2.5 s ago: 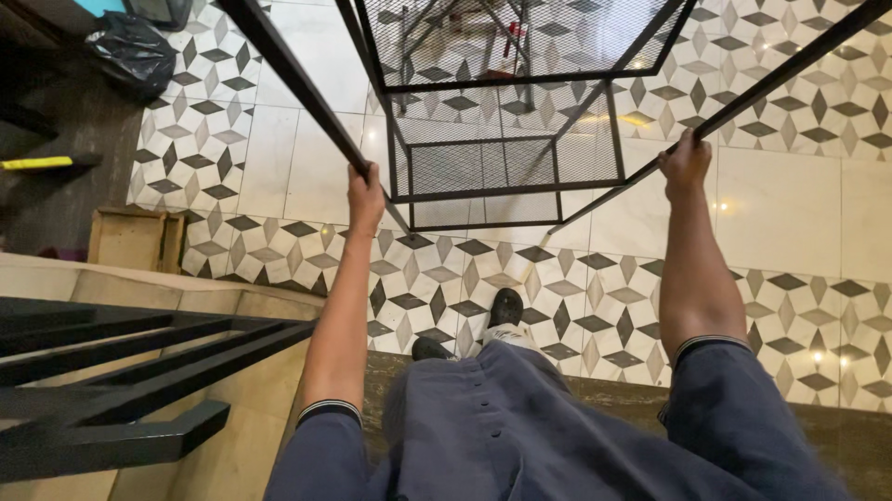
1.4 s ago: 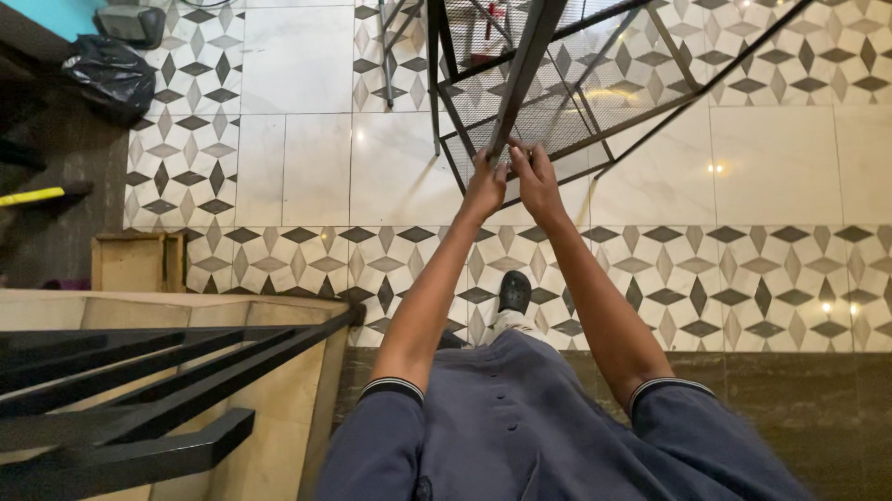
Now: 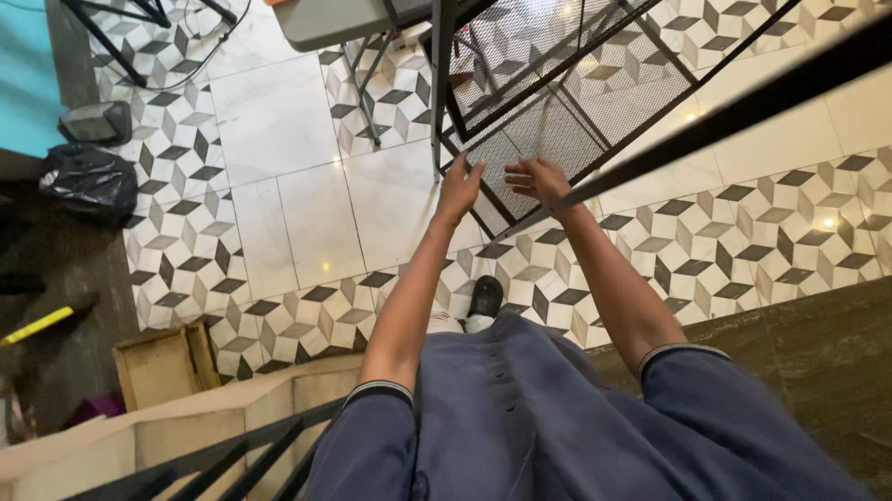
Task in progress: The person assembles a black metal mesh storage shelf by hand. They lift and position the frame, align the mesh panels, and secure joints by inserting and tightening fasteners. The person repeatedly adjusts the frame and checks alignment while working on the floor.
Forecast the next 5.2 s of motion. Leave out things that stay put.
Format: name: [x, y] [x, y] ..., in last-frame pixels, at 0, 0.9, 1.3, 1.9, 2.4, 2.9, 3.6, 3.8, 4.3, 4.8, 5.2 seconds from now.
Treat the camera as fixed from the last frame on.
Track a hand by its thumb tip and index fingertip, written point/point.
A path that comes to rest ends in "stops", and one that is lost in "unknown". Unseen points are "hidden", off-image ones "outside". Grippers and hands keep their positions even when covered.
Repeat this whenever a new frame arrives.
black metal mesh shelf rack: [571, 90] [555, 64] [559, 61] [548, 50] [549, 38] [554, 32] [556, 79] [574, 90] [559, 78] [546, 50] [533, 45]
left hand: [483, 162]/[464, 150] [509, 137]/[507, 152] [533, 135]/[539, 156] [533, 123]/[538, 151] [534, 121]/[540, 145] [540, 138]/[543, 151] [479, 166]/[495, 163] [461, 193]/[475, 186] [563, 217]/[560, 211] [563, 98]/[579, 102] [530, 117]/[543, 109]
right hand: [524, 156]/[518, 164] [572, 173]/[567, 178] [573, 190]/[562, 181] [577, 175]/[569, 165] [572, 156]/[570, 154] [562, 147]/[560, 163] [591, 130]/[604, 141] [589, 136]/[604, 147] [597, 114]/[613, 124] [583, 107]/[595, 117] outside

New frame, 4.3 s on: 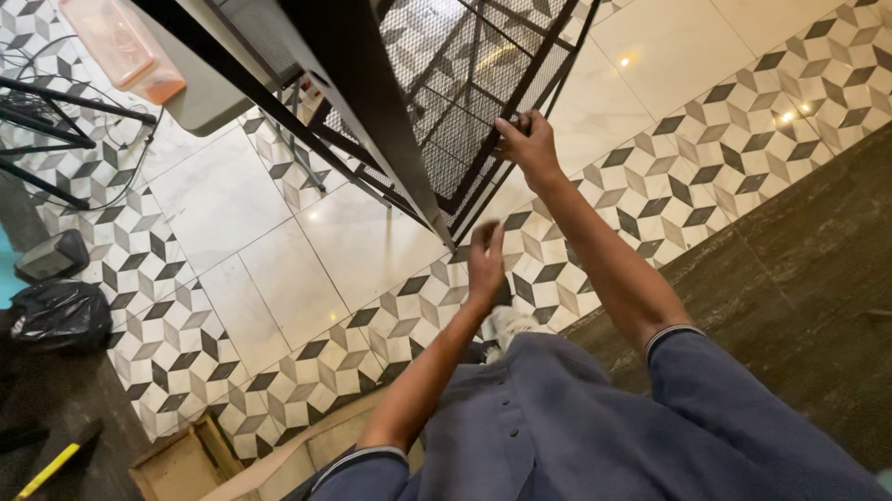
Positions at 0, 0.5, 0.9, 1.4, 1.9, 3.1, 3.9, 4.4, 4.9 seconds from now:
black metal mesh shelf rack: [453, 97] [434, 72] [418, 71] [422, 66] [424, 67] [445, 60] [452, 78] [465, 118] [499, 104]
left hand: [500, 229]/[497, 221] [465, 112]/[484, 109] [437, 142]/[449, 129] [435, 143]/[448, 132] [438, 137]/[441, 128] [453, 137]/[457, 141] [487, 192]/[480, 187] [367, 189]/[379, 174] [411, 171]/[403, 158]
right hand: [500, 122]/[519, 127] [486, 118]/[500, 124] outside outside outside outside [510, 83]/[501, 86] [543, 82]/[534, 86] [582, 102]/[571, 103]

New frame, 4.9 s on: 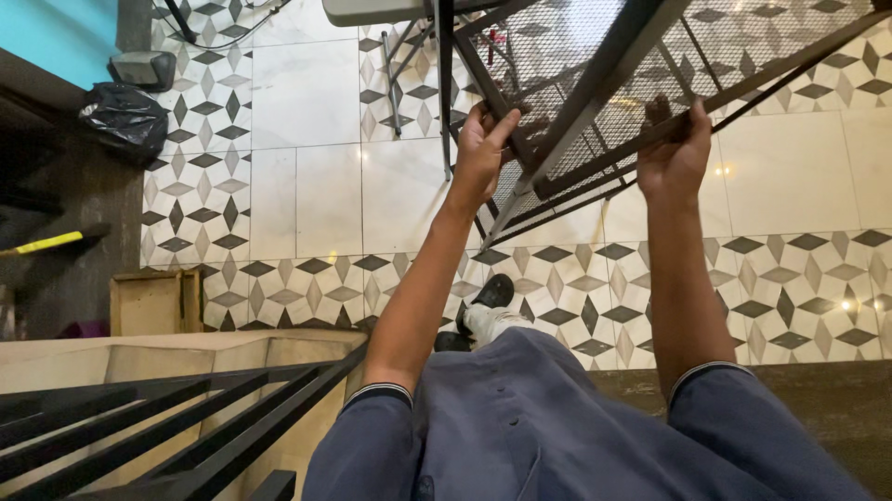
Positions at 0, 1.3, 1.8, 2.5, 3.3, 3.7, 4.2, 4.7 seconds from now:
black metal mesh shelf rack: [620, 77] [575, 9] outside outside outside outside stops
small black screw: hidden hidden hidden hidden hidden hidden [548, 139] [526, 142]
left hand: [514, 111]/[510, 99] [433, 26]/outside outside outside [510, 72]/[534, 107] [518, 73]/[539, 104] [528, 67]/[547, 92] [527, 71]/[546, 98]
right hand: [701, 105]/[688, 104] [597, 125]/[576, 128] [583, 114]/[566, 118] [547, 100]/[550, 114] [553, 91]/[553, 105] [561, 110]/[550, 102] [540, 147]/[543, 132] [520, 142]/[530, 142]

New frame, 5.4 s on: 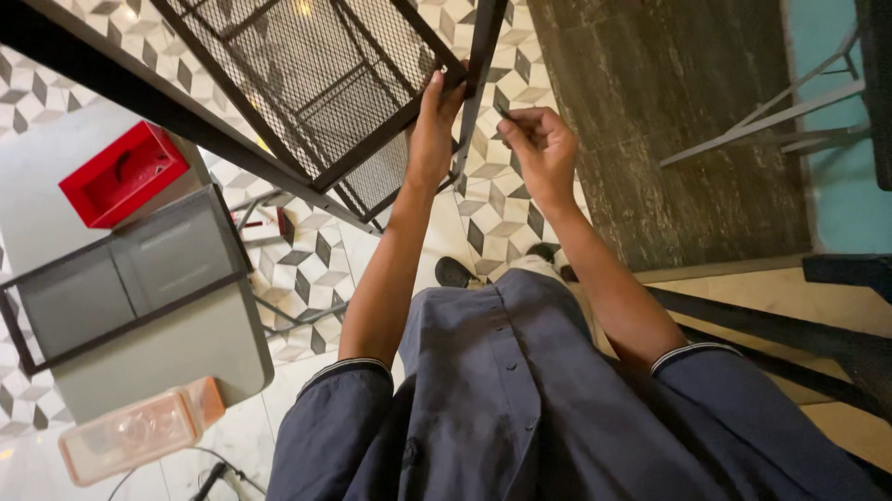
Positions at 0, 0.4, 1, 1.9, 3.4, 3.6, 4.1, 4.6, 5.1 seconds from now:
black metal mesh shelf rack: [318, 86] [320, 75] [322, 63] [331, 67] [327, 61] [335, 63] [335, 50] [331, 51] [329, 65]
small black screw: [505, 117] [508, 121] [511, 125] [496, 106] [497, 98] [494, 102] stops
left hand: [437, 80]/[461, 69] [435, 78]/[454, 70] [431, 75]/[449, 65] [450, 89]/[478, 83] [450, 89]/[477, 82] [452, 91]/[473, 81] [453, 93]/[476, 87] [443, 89]/[469, 85] [440, 90]/[462, 80]
right hand: [504, 122]/[510, 117] [506, 130]/[514, 122] [513, 132]/[515, 128] [501, 114]/[504, 109] [497, 107]/[501, 104] [496, 106]/[501, 101] [495, 108]/[500, 105] [487, 107]/[493, 105] [484, 103]/[495, 102]

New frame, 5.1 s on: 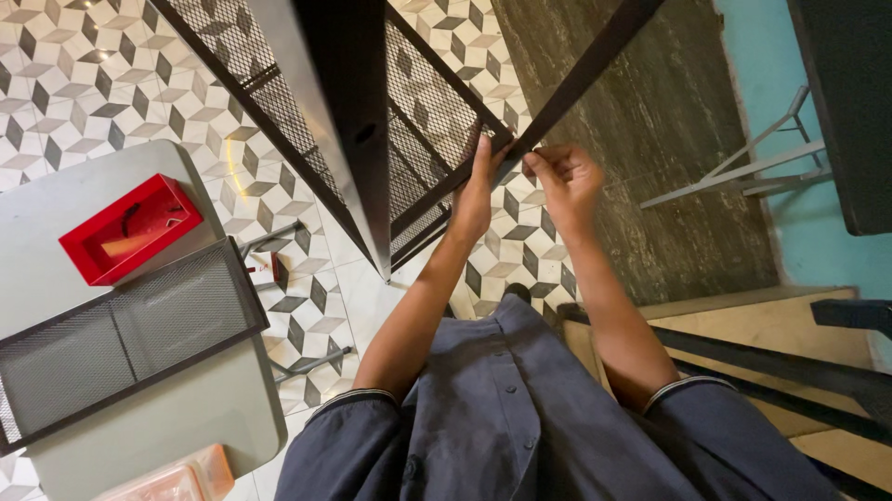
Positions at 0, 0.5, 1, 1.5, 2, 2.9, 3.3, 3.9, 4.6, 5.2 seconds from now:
black metal mesh shelf rack: [376, 118] [363, 120] [361, 120] [354, 120] [373, 113] [391, 108] [383, 110] [392, 114] [391, 111] [383, 111]
small black screw: [530, 153] [533, 151] [537, 147] [533, 152] [544, 155] [551, 161] stops
left hand: [482, 142]/[497, 131] [484, 142]/[504, 135] [482, 140]/[499, 134] [486, 147]/[504, 139] [496, 146]/[512, 142] [500, 150]/[511, 142] stops
right hand: [527, 155]/[536, 154] [533, 156]/[540, 156] [533, 150]/[532, 160] [533, 159]/[538, 155] [543, 161]/[548, 160] [551, 166]/[556, 161] [559, 169]/[559, 160] [562, 169]/[566, 165] [563, 168]/[566, 169] [558, 166]/[564, 159]

